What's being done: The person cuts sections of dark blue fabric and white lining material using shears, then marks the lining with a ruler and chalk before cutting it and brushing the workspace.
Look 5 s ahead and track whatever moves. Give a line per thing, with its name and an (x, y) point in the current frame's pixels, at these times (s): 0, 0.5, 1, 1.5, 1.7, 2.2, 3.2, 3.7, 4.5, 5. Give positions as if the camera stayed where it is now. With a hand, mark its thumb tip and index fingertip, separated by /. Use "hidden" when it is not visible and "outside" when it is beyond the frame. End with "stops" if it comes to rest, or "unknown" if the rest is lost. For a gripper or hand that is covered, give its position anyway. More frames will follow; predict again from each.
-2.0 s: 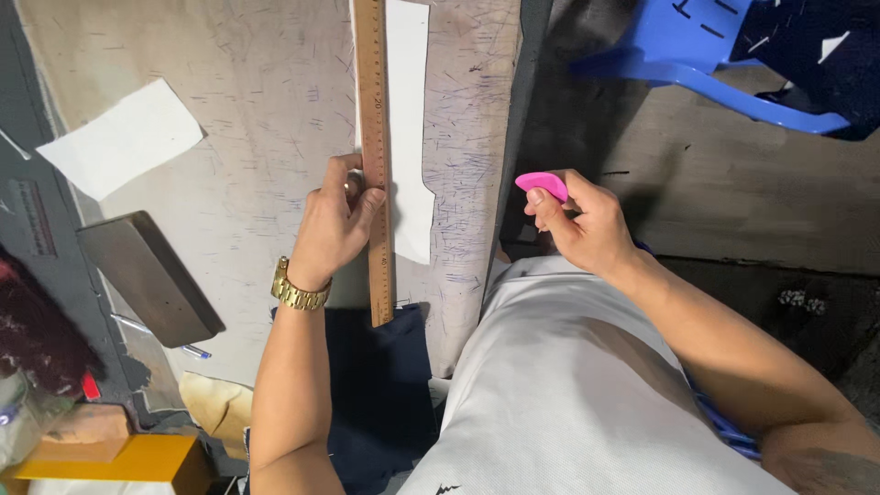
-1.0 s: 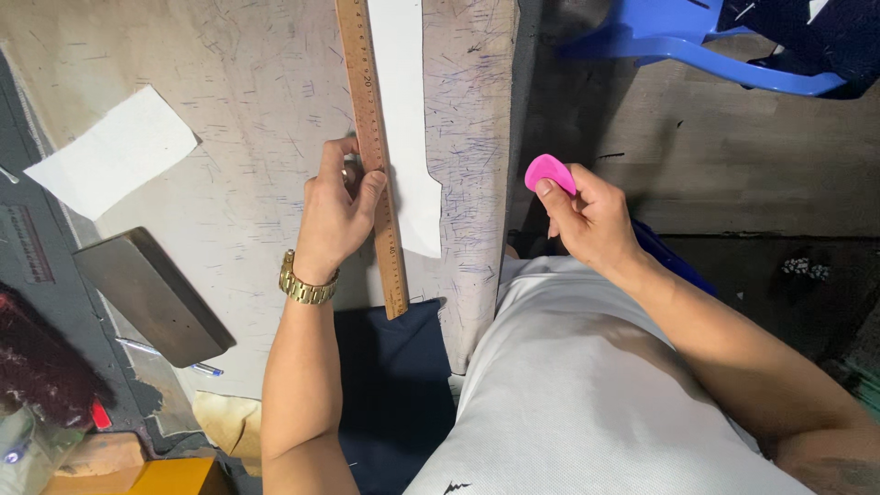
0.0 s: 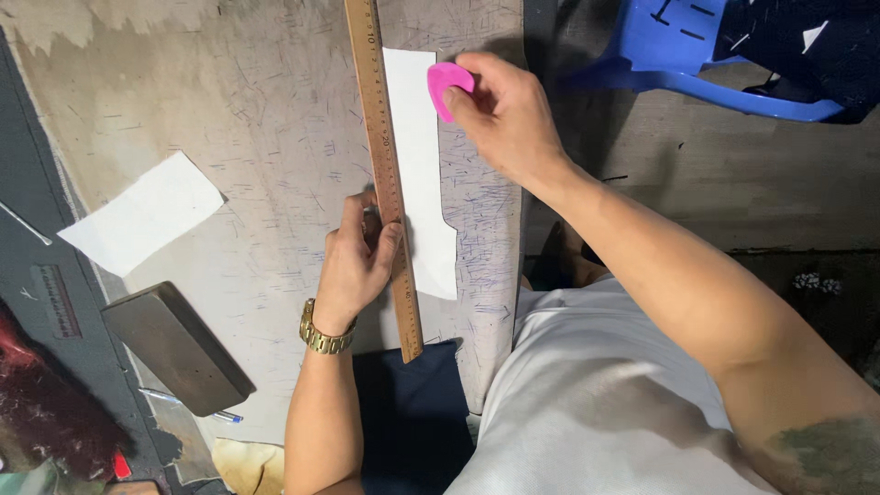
wooden ruler: (382, 151) (381, 154) (384, 155) (247, 190) (218, 194) (205, 160) (172, 71) stops
pink tailor's chalk: (448, 87) (394, 42) (425, 278) (491, 162) (481, 174) stops
large metal shears: hidden hidden hidden (278, 187) (278, 187) outside (353, 15) (363, 40) (377, 87) (390, 124)
left hand: (392, 225)/(380, 203) (392, 227)/(379, 207) (394, 224)/(383, 203) (273, 270)/(249, 246) (262, 303)/(238, 294) (423, 172)/(406, 188) (408, 95)/(418, 176) (413, 97)/(416, 174) (411, 95)/(417, 173) (410, 104)/(415, 179)
right hand: (446, 95)/(446, 68) (397, 47)/(388, 37) (421, 300)/(419, 288) (503, 155)/(492, 126) outside outside outside outside outside outside

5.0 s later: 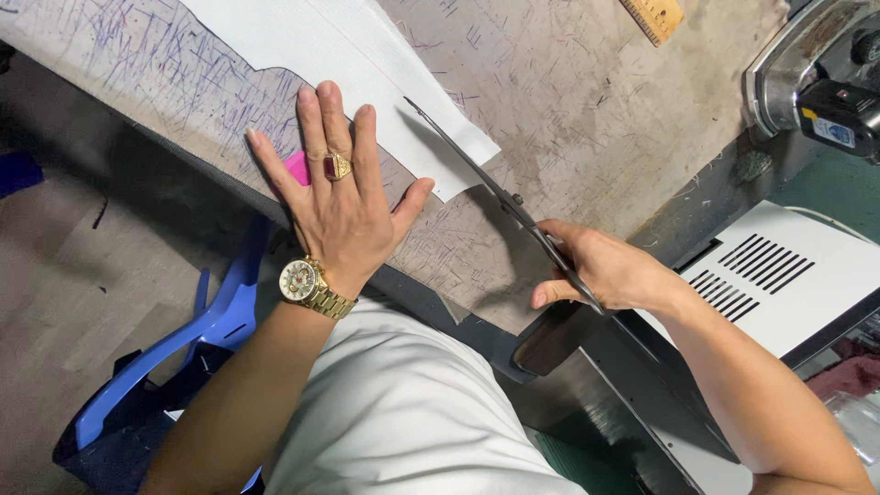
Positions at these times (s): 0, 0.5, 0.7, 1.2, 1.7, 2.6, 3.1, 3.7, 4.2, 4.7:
large metal shears: (512, 205) (490, 186) (474, 174) (450, 154) (436, 140) (441, 21) (431, 9) (278, 237) (205, 163) (304, 265)
long shaped white lining piece: (330, 58) (330, 58) (330, 58) (330, 58) (330, 58) (330, 58) (330, 58) (324, 54) (341, 61) (342, 86)
left hand: (437, 171)/(365, 105) (437, 166)/(366, 105) (435, 166)/(365, 104) (435, 165)/(364, 104) (430, 163)/(363, 102) (434, 172)/(367, 109) (437, 174)/(370, 106) (167, 1)/outside outside outside
right hand: (528, 299)/(527, 240) (522, 280)/(512, 234) (508, 273)/(499, 223) (492, 253)/(496, 222) (487, 245)/(499, 216) (552, 123)/(538, 84) (543, 122)/(549, 59) (332, 335)/(327, 348) (156, 275)/(187, 267) (282, 399)/(261, 332)

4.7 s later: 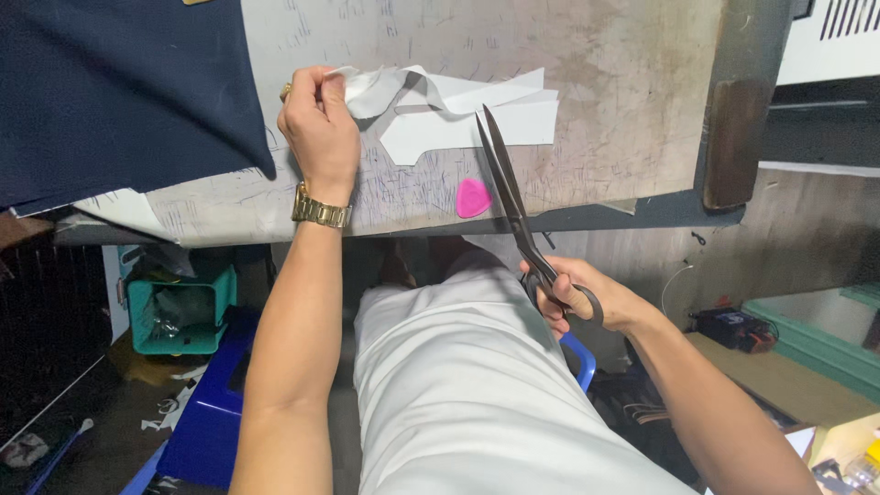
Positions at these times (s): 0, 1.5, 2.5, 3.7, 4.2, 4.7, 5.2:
pink tailor's chalk: (473, 198) (473, 198) (475, 211) outside outside outside outside
large metal shears: (517, 220) (670, 76) stops
long shaped white lining piece: (461, 132) (468, 115) outside outside stops
left hand: (332, 76)/(336, 80) (442, 123)/(420, 97) outside (456, 75)/(467, 30) (89, 36)/(104, 23) outside outside

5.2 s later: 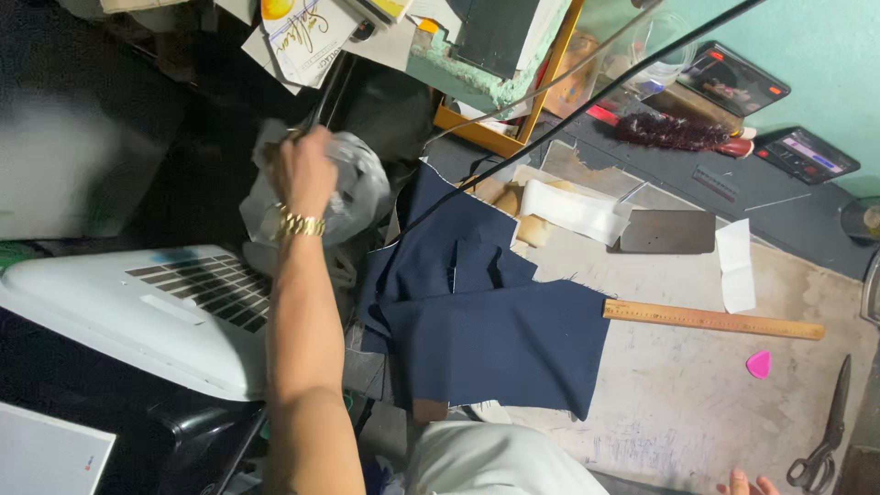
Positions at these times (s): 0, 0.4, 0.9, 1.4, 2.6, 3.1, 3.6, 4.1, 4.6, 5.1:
wooden ruler: (712, 320) (712, 320) (712, 320) (712, 320) (712, 320) (712, 320) (712, 320) (712, 320) (726, 313) (766, 338)
small white lining piece: (736, 265) (736, 265) (736, 265) (736, 265) (736, 265) (736, 265) (736, 265) (736, 265) (760, 333) (743, 411)
translucent plastic bag: (319, 186) (376, 302) (656, 476) (694, 491) hidden (304, 186) (315, 184) (315, 184) hidden hidden
left hand: (320, 160)/(337, 147) (374, 323)/(457, 305) outside outside/(656, 461) unknown
right hand: (741, 455)/(766, 462) (691, 385)/(702, 364) (758, 451)/(742, 450) outside (612, 383)/(624, 356) (695, 373)/(696, 373) (702, 379)/(702, 380) (766, 333)/(763, 331) (746, 354)/(755, 344) (789, 386)/(793, 375)

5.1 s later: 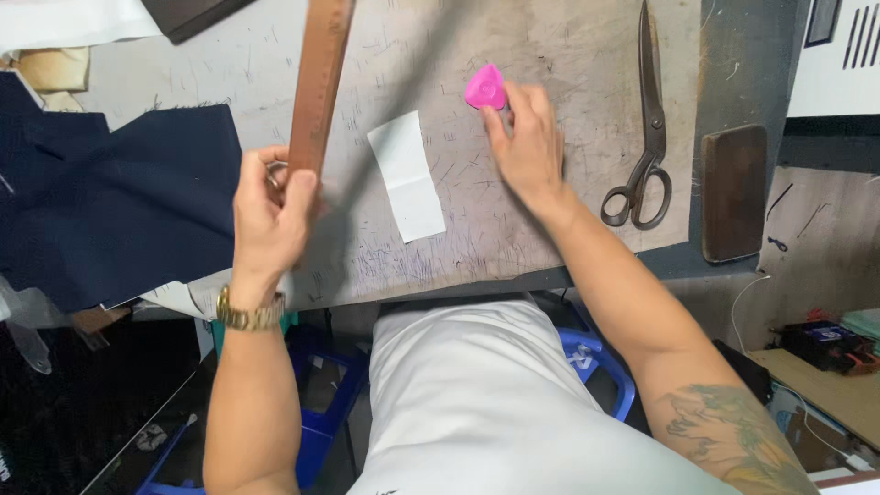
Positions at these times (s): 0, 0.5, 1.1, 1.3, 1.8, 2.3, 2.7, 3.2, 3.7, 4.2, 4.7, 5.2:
wooden ruler: (323, 62) (388, 175) (395, 177) (394, 176) (392, 179) (386, 176) (282, 141) stops
pink tailor's chalk: (485, 88) (474, 119) (431, 121) (417, 119) (392, 114) (471, 256) (534, 213) stops
large metal shears: (655, 131) (655, 131) (655, 131) (655, 131) (655, 131) (655, 131) (655, 131) (576, 237) (446, 296) (438, 293) (439, 285) (434, 267)
left hand: (309, 171)/(299, 161) (407, 236)/(400, 224) (410, 237)/(405, 227) (410, 237)/(404, 227) (407, 236)/(402, 227) (403, 239)/(401, 220) (308, 224)/(297, 211) (394, 212)/(379, 160) (401, 219)/(382, 159) (402, 220)/(380, 159) (400, 220)/(377, 157) (401, 214)/(374, 154)
right hand: (485, 110)/(492, 90) (460, 122)/(466, 128) (426, 126)/(427, 119) (412, 123)/(410, 109) (389, 113)/(400, 130) (464, 262)/(467, 247) (628, 203)/(642, 179) (567, 292)/(565, 312) (447, 358)/(451, 354) (430, 350)/(431, 334) (432, 343)/(437, 332) (422, 324)/(433, 310)

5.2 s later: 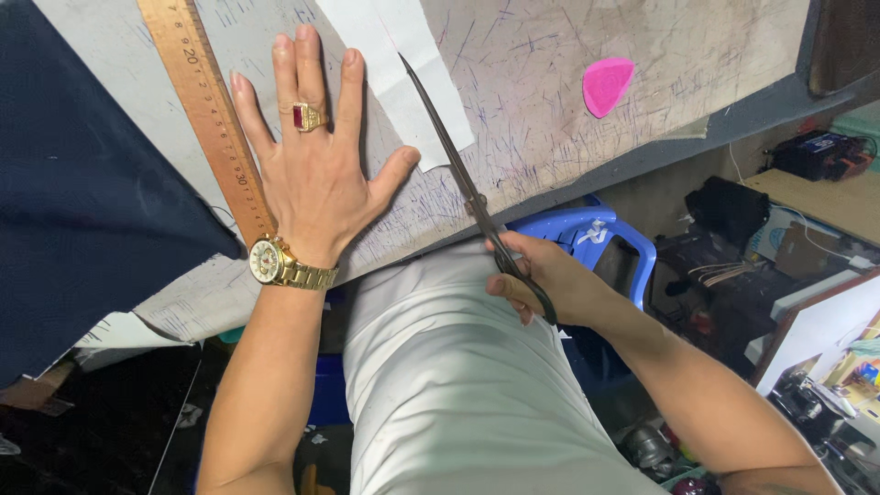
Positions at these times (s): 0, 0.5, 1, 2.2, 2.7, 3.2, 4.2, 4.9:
large metal shears: (477, 205) (461, 171) (445, 139) outside stops
small white lining piece: (406, 69) (406, 69) (406, 69) outside outside outside outside outside
narrow white lining strip: hidden hidden hidden (451, 123) (397, 97) (383, 119) hidden (411, 57)
left hand: (423, 141)/(355, 49) (397, 94)/outside (398, 89)/outside outside (281, 6)/outside (270, 24)/(247, 22) outside (413, 67)/(428, 47)
right hand: (484, 285)/(483, 258) (470, 259)/(466, 230) (460, 232)/(453, 203) outside (546, 32)/(540, 12) outside outside (424, 102)/outside

